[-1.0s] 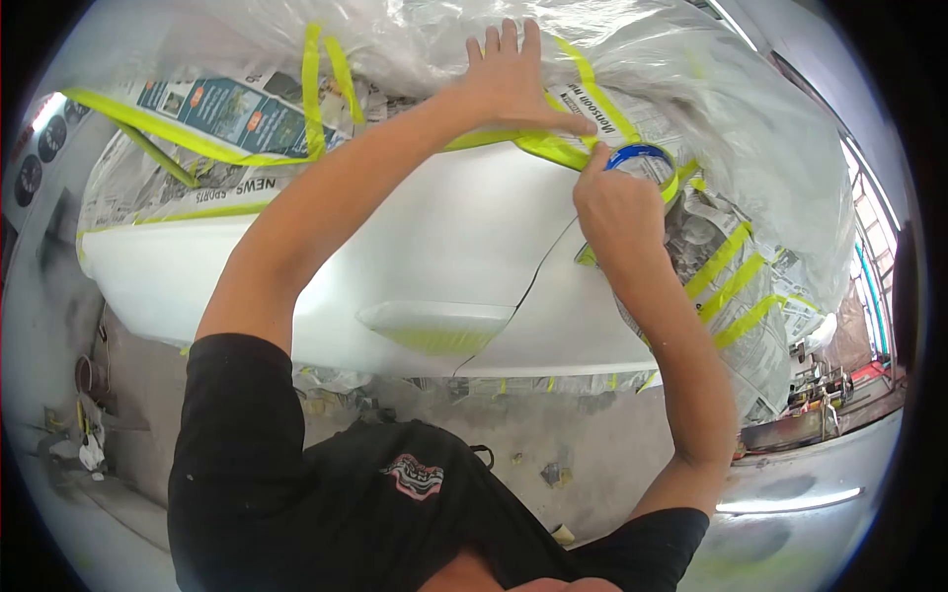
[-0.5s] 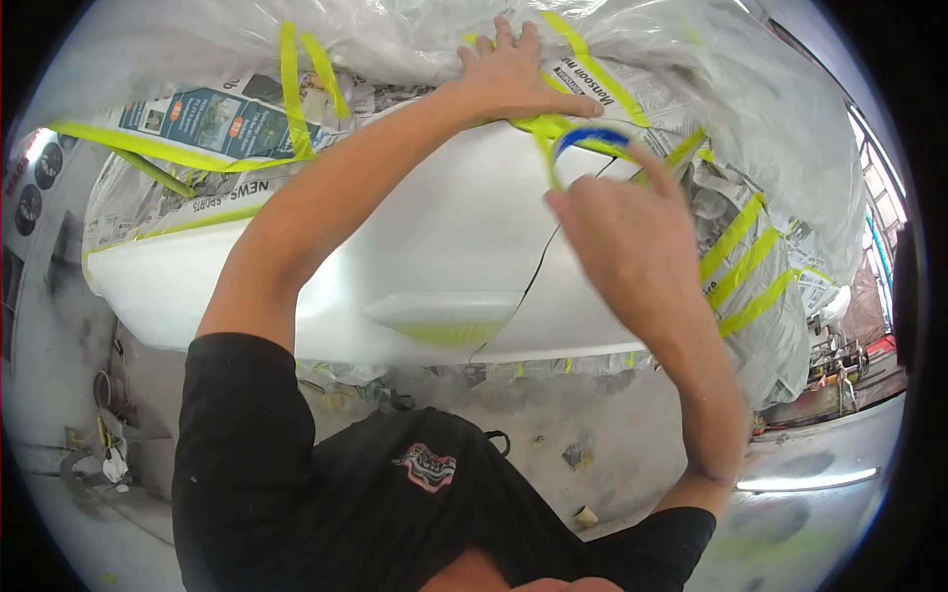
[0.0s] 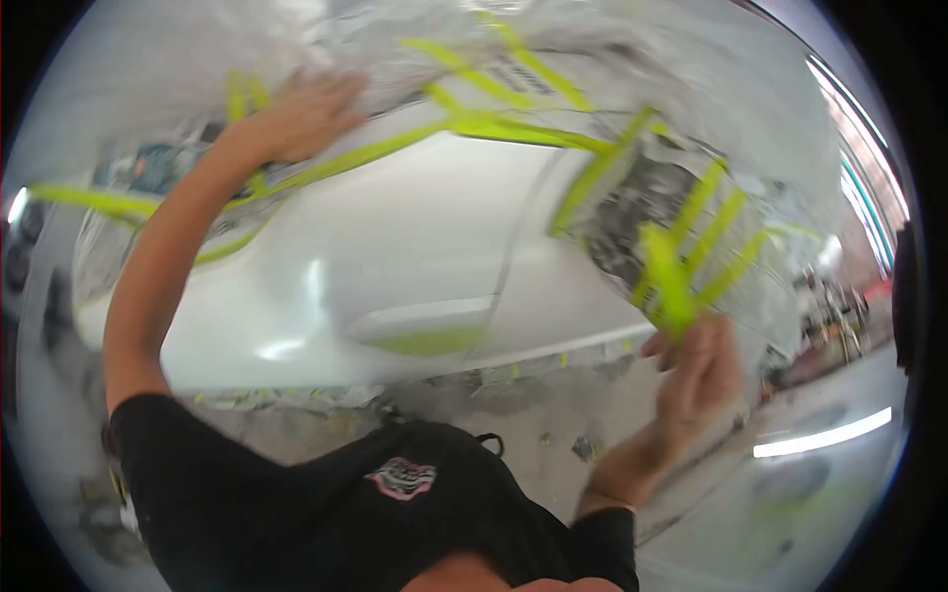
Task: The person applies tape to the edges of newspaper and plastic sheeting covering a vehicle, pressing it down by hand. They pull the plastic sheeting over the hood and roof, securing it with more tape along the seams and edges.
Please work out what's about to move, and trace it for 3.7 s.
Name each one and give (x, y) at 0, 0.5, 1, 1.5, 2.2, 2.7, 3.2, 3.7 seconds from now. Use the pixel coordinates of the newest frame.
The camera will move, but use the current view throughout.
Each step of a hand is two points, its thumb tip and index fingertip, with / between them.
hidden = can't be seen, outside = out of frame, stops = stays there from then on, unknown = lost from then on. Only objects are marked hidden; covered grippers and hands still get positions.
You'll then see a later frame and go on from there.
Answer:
roll of yellow-green masking tape: (667, 280) (546, 414) (626, 460) (711, 512) (771, 426) (802, 406) (822, 351) (818, 351)
left hand: (359, 115)/(357, 76) (446, 437)/(480, 401) (554, 454)/(553, 448) (532, 466)/(525, 453) (682, 408)/(669, 405) (738, 396)/(724, 401) (764, 354)/(755, 357) (826, 278)/(829, 271)
right hand: (698, 321)/(671, 330) (555, 421)/(542, 434) (622, 466)/(619, 465) (710, 514)/(705, 514) (772, 426)/(768, 429) (807, 413)/(805, 409) (823, 351)/(820, 351) (817, 347)/(815, 349)

